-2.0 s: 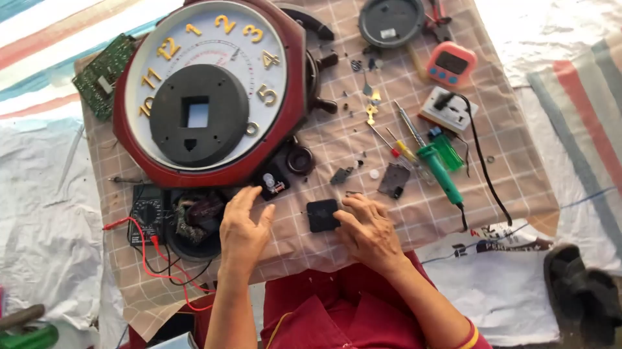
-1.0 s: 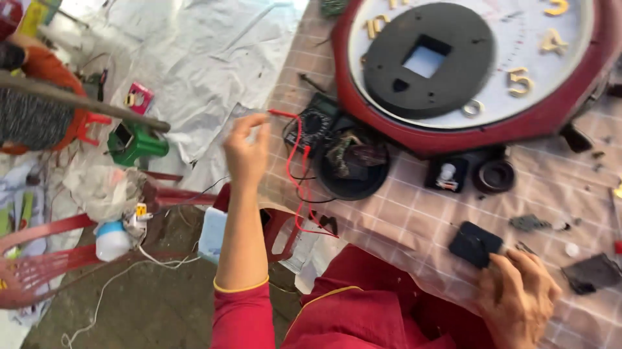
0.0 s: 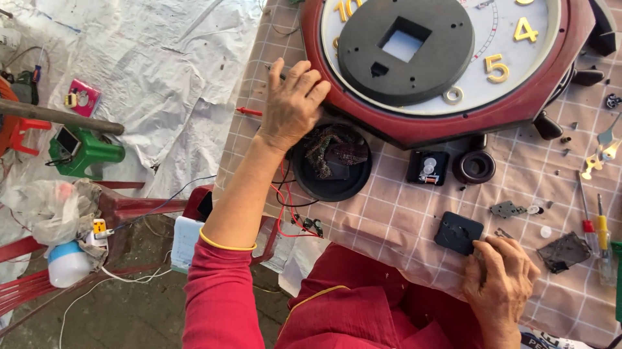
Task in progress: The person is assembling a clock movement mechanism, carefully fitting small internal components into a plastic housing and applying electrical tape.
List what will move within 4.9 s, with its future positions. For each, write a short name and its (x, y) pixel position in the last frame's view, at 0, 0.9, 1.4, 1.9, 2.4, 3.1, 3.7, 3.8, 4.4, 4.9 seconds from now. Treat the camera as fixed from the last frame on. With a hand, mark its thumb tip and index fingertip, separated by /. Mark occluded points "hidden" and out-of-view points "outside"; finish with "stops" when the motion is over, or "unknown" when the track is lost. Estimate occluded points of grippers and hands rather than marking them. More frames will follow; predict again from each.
red octagonal wall clock: (442, 44) (449, 8) (441, 21) (430, 18) (436, 108) stops
roll of black electrical tape: hidden hidden hidden outside (432, 317) (432, 282) (435, 276) (435, 277) (433, 281) (418, 273)
left hand: (314, 90)/(325, 84) (333, 51)/(337, 57) (341, 78)/(339, 83) (312, 65)/(312, 70) (374, 250)/(380, 257) (429, 304)/(436, 293) (430, 292)/(438, 285) (429, 293)/(438, 286) (437, 302)/(435, 293) (436, 295)/(421, 286)
right hand: (476, 254)/(477, 245) (345, 111)/(342, 105) (373, 139)/(372, 137) outside outside (481, 291)/(466, 276) (469, 283)/(461, 284) (468, 282)/(462, 284) (464, 283)/(460, 284) (462, 276)/(460, 277)

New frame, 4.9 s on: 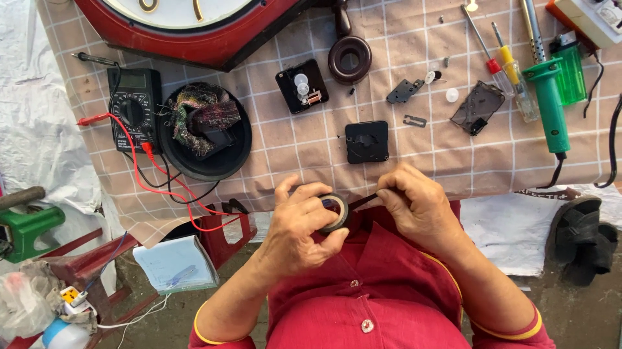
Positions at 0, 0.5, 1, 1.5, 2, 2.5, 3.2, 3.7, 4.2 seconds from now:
roll of black electrical tape: (328, 212) (329, 179) hidden hidden hidden hidden hidden hidden hidden
left hand: (352, 227)/(337, 223) (351, 172)/(327, 181) (345, 153)/(323, 160) (351, 152)/(328, 150) (351, 156)/(329, 148) (346, 165)/(336, 148) (344, 174)/(337, 144) (346, 170)/(335, 143) (344, 171)/(344, 150)
right hand: (379, 189)/(377, 191) (388, 156)/(389, 158) (388, 146)/(392, 148) (388, 146)/(393, 145) (386, 151)/(395, 147) (381, 152)/(390, 141) (359, 163)/(355, 151) (369, 169)/(361, 155) (360, 167)/(358, 146)

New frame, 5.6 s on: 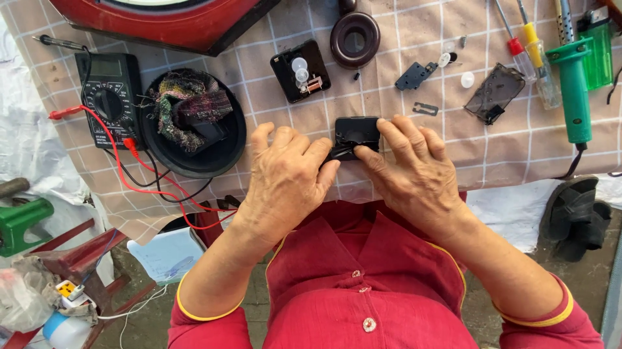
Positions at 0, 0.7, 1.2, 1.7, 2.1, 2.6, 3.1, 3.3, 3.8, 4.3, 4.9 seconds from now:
black square plastic housing cover: (357, 138) (341, 145) (335, 139) (329, 133) (328, 143) (335, 154) (334, 155) (334, 155) (342, 149) stops
left hand: (340, 161)/(328, 145) (324, 164)/(327, 131) (324, 152)/(317, 150) (319, 149)/(311, 154) (339, 194)/(323, 207) (112, 214)/(31, 221) (105, 224)/(98, 209) (268, 185)/(268, 178) (325, 147)/(319, 147) (325, 157)/(320, 163) (316, 145)/(318, 134)
right hand: (368, 161)/(361, 149) (331, 152)/(330, 133) (329, 151)/(335, 125) (326, 149)/(333, 125) (325, 146)/(328, 119) (322, 152)/(328, 123) (337, 161)/(332, 126) (362, 154)/(362, 146) (356, 155)/(359, 145) (354, 164)/(354, 162) (355, 158)/(359, 151)

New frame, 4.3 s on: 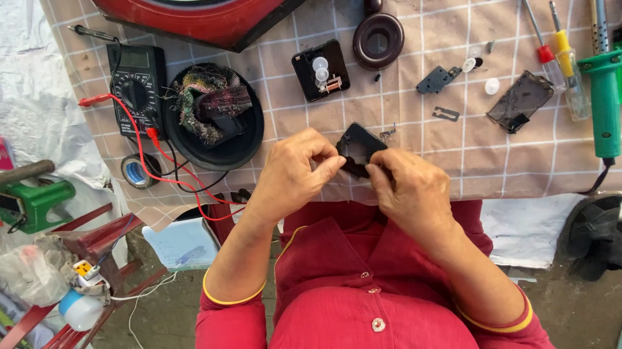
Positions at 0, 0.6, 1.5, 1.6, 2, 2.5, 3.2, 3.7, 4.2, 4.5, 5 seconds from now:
left hand: (342, 158)/(337, 164) (334, 146)/(337, 135) (353, 155)/(345, 154) (353, 156)/(345, 157) (353, 160)/(348, 163) (354, 161)/(350, 166) (361, 172)/(355, 155) (359, 189)/(356, 156) (349, 186)/(356, 157) (348, 185)/(357, 162) (346, 185)/(357, 162)
right hand: (371, 167)/(371, 164) (372, 160)/(376, 154) (385, 170)/(379, 158) (387, 171)/(381, 157) (390, 168)/(383, 154) (390, 169)/(384, 154) (389, 171)/(384, 153) (389, 172)/(379, 157) (384, 176)/(372, 163) (386, 179)/(371, 167) (390, 186)/(373, 174)

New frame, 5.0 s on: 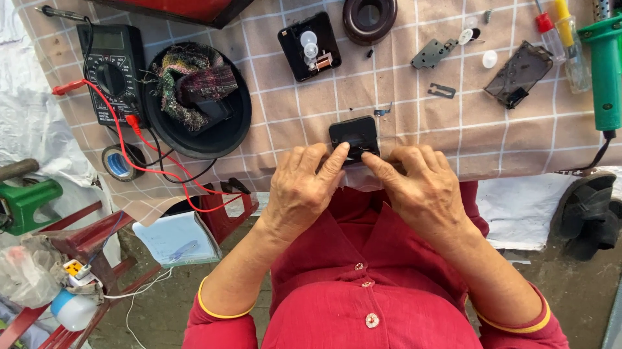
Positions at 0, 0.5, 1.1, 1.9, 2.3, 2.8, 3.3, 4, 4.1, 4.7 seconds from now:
black square plastic housing cover: (354, 141) (354, 139) (355, 139) (354, 140) (353, 140) (359, 137) (366, 138) (362, 133) stops
left hand: (340, 166)/(350, 141) (343, 174)/(350, 144) (354, 173)/(365, 141) (336, 177)/(342, 148) (339, 175)/(344, 149) (341, 160)/(341, 140) (358, 167)/(349, 141) (365, 162)/(343, 142) (365, 160)/(346, 143) (366, 159)/(350, 139)
right hand: (385, 166)/(367, 153) (401, 161)/(380, 149) (402, 158)/(380, 145) (404, 163)/(368, 143) (396, 157)/(367, 140) (403, 148)/(379, 134) (395, 148)/(387, 118) (384, 145)/(383, 115) stops

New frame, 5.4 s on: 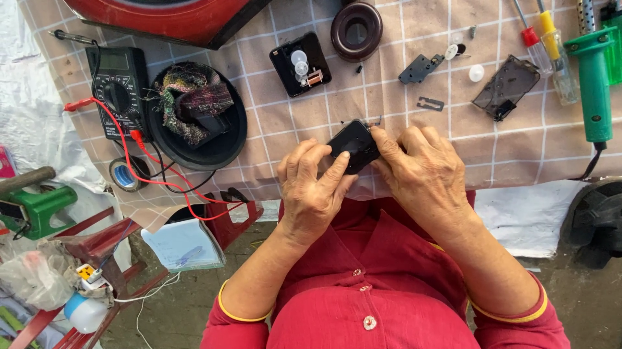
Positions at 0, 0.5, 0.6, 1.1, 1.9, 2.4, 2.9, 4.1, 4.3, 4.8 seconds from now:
black square plastic housing cover: (354, 147) (353, 149) (353, 149) (353, 147) (351, 145) (350, 147) (347, 148) (349, 152) (349, 160) (354, 161)
left hand: (356, 171)/(347, 154) (356, 175)/(350, 155) (360, 179)/(348, 155) (353, 163)/(345, 150) (358, 169)/(361, 156) (357, 168)/(360, 154) (341, 182)/(344, 162) (349, 183)/(359, 167) (350, 189)/(362, 174) (358, 181)/(358, 172)
right hand: (376, 155)/(375, 132) (377, 159)/(374, 133) (373, 160)/(373, 133) (369, 155)/(378, 136) (382, 156)/(375, 147) (380, 156)/(367, 144) (381, 157)/(359, 143) (376, 169)/(361, 156) (376, 175)/(364, 161) (397, 175)/(384, 145)

